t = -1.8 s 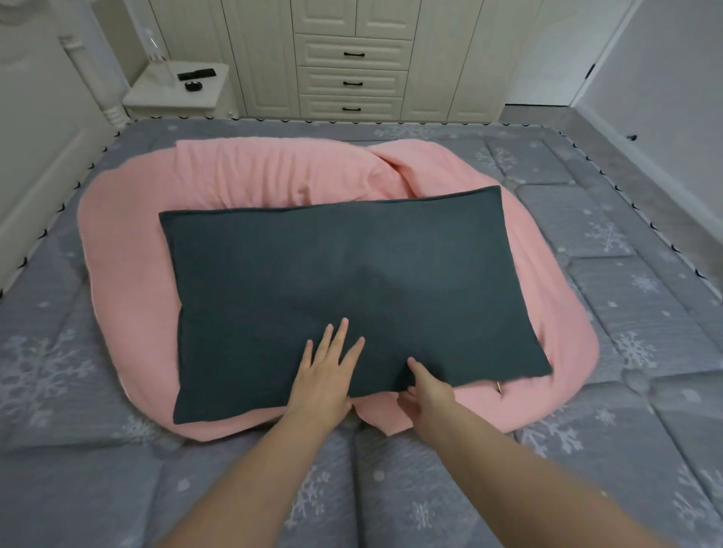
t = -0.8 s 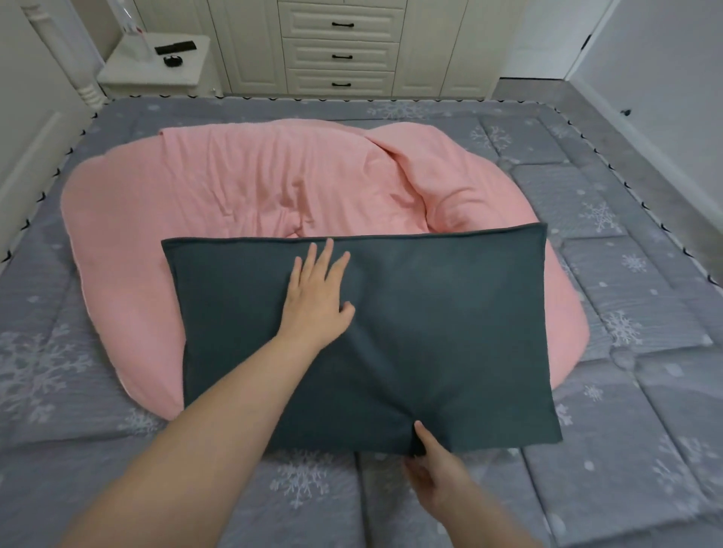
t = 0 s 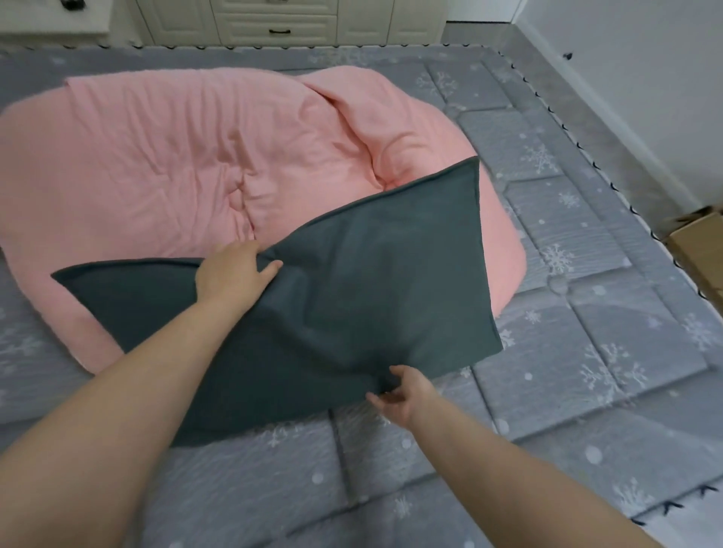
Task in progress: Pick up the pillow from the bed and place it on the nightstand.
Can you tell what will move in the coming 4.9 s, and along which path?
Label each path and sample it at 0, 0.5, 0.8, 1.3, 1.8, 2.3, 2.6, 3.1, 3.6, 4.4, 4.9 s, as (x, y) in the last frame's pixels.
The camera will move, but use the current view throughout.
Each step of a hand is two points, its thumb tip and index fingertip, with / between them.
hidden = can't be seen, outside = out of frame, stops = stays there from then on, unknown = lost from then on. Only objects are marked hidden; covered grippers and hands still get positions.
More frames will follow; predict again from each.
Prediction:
dark green pillow: (322, 322) (315, 377) (355, 438) outside outside hidden hidden hidden hidden outside outside
left hand: (279, 259)/(261, 261) (308, 355)/(285, 361) (356, 476)/(326, 463) outside unknown
right hand: (384, 367)/(379, 370) (360, 323)/(345, 281) (389, 395)/(380, 391) outside outside unknown

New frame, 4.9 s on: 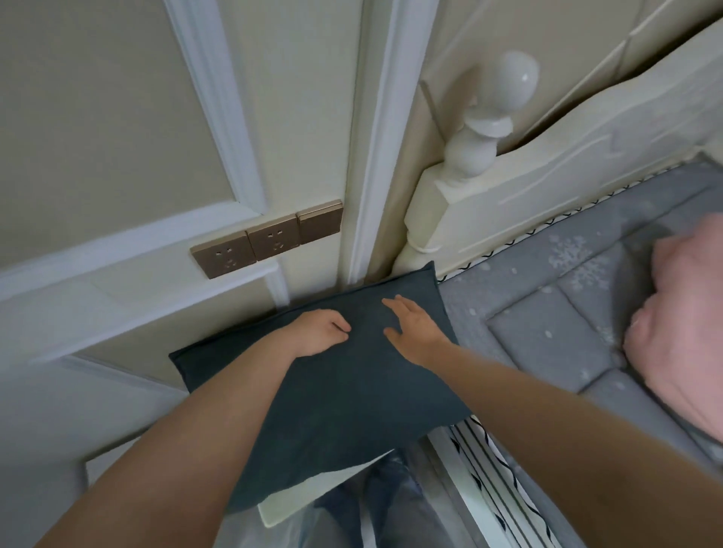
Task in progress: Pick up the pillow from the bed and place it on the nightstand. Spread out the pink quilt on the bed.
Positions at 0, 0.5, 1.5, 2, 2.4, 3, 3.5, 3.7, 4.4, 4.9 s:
pink quilt: (683, 316) (683, 316) (683, 316) (683, 316) (683, 316) (683, 316) outside outside outside outside
left hand: (347, 334)/(350, 331) (484, 336)/(488, 336) outside outside outside (670, 369)/(657, 358) (624, 372)/(614, 368) (629, 364)/(622, 361) outside/(698, 356) outside
right hand: (388, 326)/(386, 296) (521, 356)/(530, 327) outside outside outside (693, 398)/(697, 423) (691, 371)/(680, 388) (693, 378)/(690, 389) outside/(721, 409) outside

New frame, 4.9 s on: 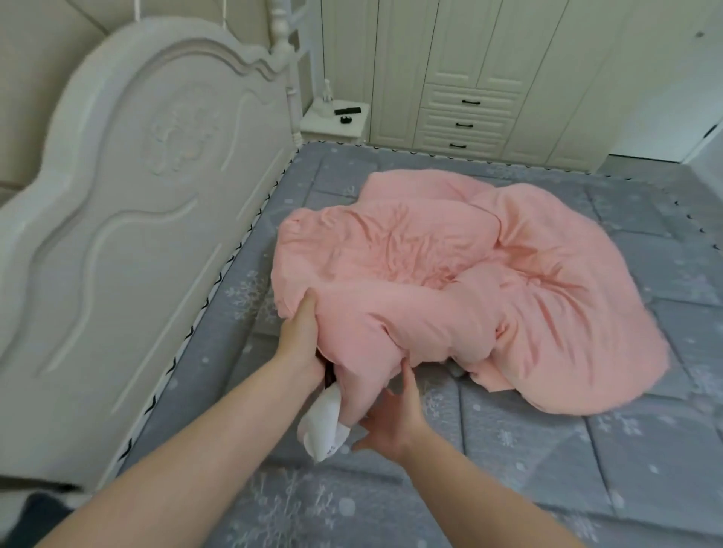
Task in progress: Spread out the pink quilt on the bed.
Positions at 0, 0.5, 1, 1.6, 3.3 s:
pink quilt: (463, 282) (474, 292) (481, 298) (474, 297) hidden
left hand: (318, 291)/(324, 304) (302, 288)/(318, 282) (328, 295)/(335, 294) (377, 387)/(369, 370) unknown
right hand: (405, 353)/(359, 374) (355, 369)/(328, 386) (298, 394)/(319, 364) (362, 326)/(358, 341) unknown

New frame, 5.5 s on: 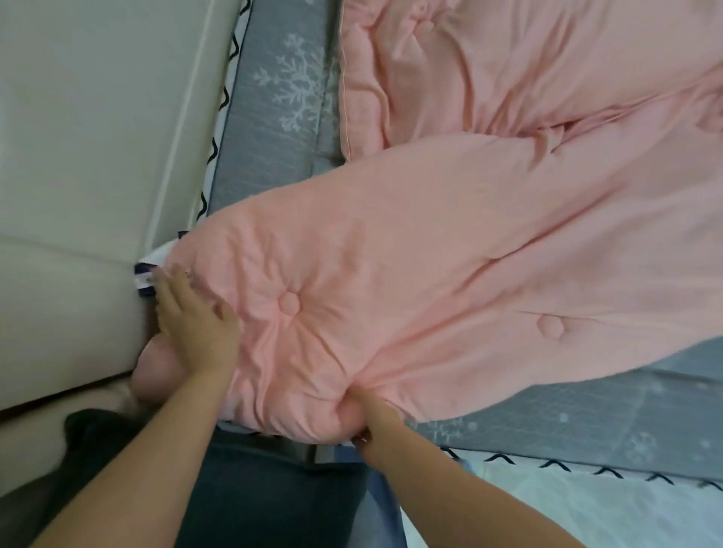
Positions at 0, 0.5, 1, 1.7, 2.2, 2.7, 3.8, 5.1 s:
pink quilt: hidden (539, 199) (593, 210) outside outside outside outside outside

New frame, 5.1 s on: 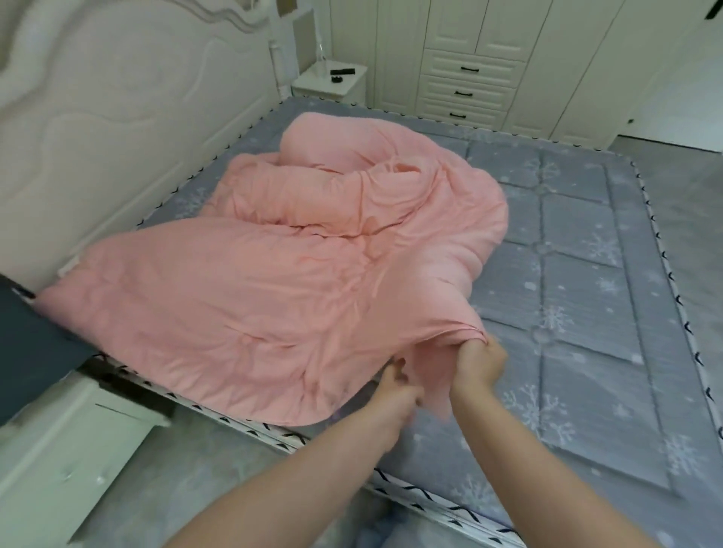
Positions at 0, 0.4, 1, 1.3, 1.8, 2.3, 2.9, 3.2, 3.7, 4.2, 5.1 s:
pink quilt: (322, 260) (309, 262) (323, 274) (343, 278) (363, 301) (411, 323) (434, 328) (432, 326) (437, 329) (491, 324) (498, 356)
left hand: (428, 397)/(415, 360) (415, 405)/(413, 402) (493, 447)/(488, 428) (568, 482)/(553, 468) outside outside outside outside outside outside outside
right hand: (472, 343)/(457, 325) (424, 348)/(406, 355) (532, 430)/(483, 441) (597, 449)/(588, 419) outside/(702, 500) outside outside outside outside outside outside

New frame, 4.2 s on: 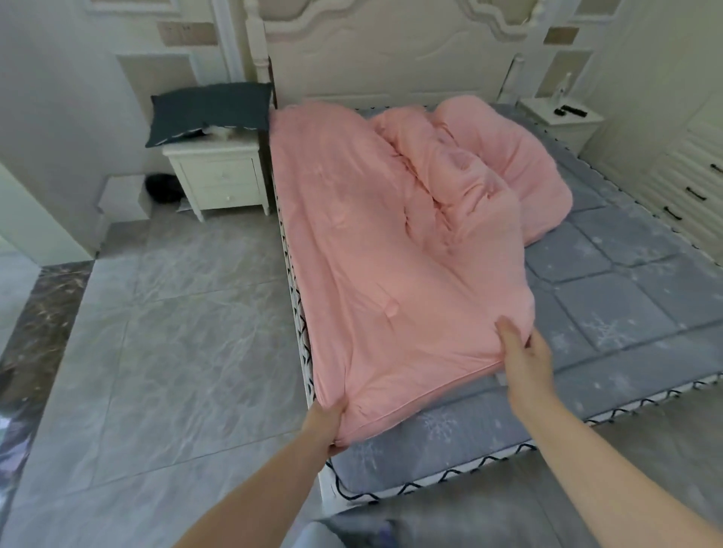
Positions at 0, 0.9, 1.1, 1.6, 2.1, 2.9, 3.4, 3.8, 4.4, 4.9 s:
pink quilt: (412, 237) (400, 262) (400, 262) (400, 262) (400, 262) (400, 262) (400, 262) (400, 262) (400, 262) (453, 261)
left hand: (348, 393)/(340, 398) (365, 504)/(357, 485) (373, 471)/(377, 459) (469, 414)/(468, 417) (615, 404)/(603, 406) (648, 294)/(646, 296) (615, 260)/(627, 273) (614, 286)/(607, 288) (548, 327)/(525, 319) (552, 344)/(530, 331)
right hand: (500, 320)/(498, 315) (473, 460)/(469, 452) (474, 433)/(467, 421) (562, 407)/(566, 397) (705, 411)/(697, 408) outside (689, 272)/(683, 268) (653, 270)/(646, 267) (529, 294)/(526, 289) (531, 289)/(526, 283)

